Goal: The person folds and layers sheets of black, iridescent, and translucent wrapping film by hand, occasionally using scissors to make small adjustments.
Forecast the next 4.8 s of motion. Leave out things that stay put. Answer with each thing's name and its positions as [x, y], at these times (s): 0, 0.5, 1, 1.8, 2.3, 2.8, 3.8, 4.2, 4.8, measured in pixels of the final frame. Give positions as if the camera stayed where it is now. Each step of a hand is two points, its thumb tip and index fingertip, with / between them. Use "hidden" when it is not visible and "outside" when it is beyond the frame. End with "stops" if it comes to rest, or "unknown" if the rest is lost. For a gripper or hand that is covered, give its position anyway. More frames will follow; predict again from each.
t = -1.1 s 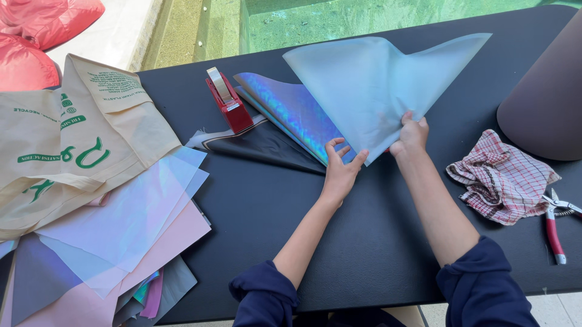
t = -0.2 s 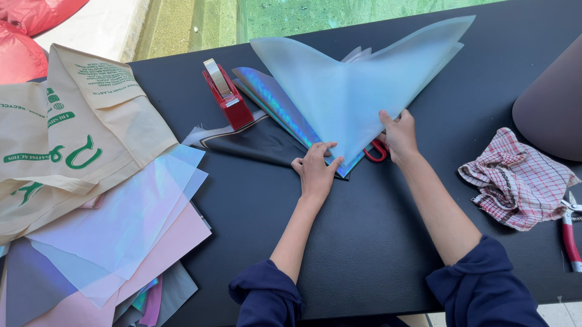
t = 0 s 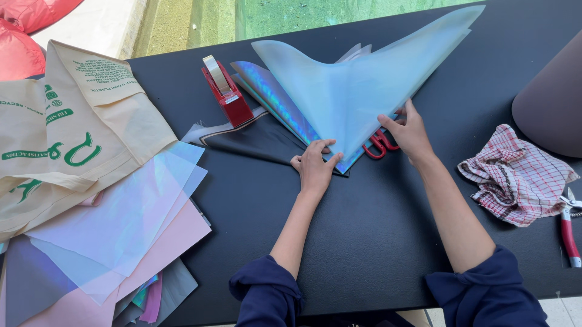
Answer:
translucent pale blue wrapping film sheet: [351, 98] [351, 104] [354, 101] [351, 105] [339, 102] stops
red-handled scissors: [377, 143] [377, 143] [379, 148] [393, 123] [360, 121] [363, 119] [359, 119] [350, 119] [339, 127]
left hand: [340, 154]/[334, 142] [341, 152]/[333, 142] [342, 153]/[336, 141] [342, 157]/[336, 143] [339, 155]/[330, 144] [343, 159]/[331, 148] [342, 165]/[324, 145] [344, 166]/[326, 137] [307, 156]/[310, 146]
right hand: [376, 116]/[402, 100] [356, 157]/[361, 161] [374, 151]/[392, 129] [397, 131]/[395, 125] [365, 128]/[372, 123] [367, 125]/[374, 119] [361, 128]/[371, 116] [356, 129]/[364, 115] [340, 140]/[335, 132]

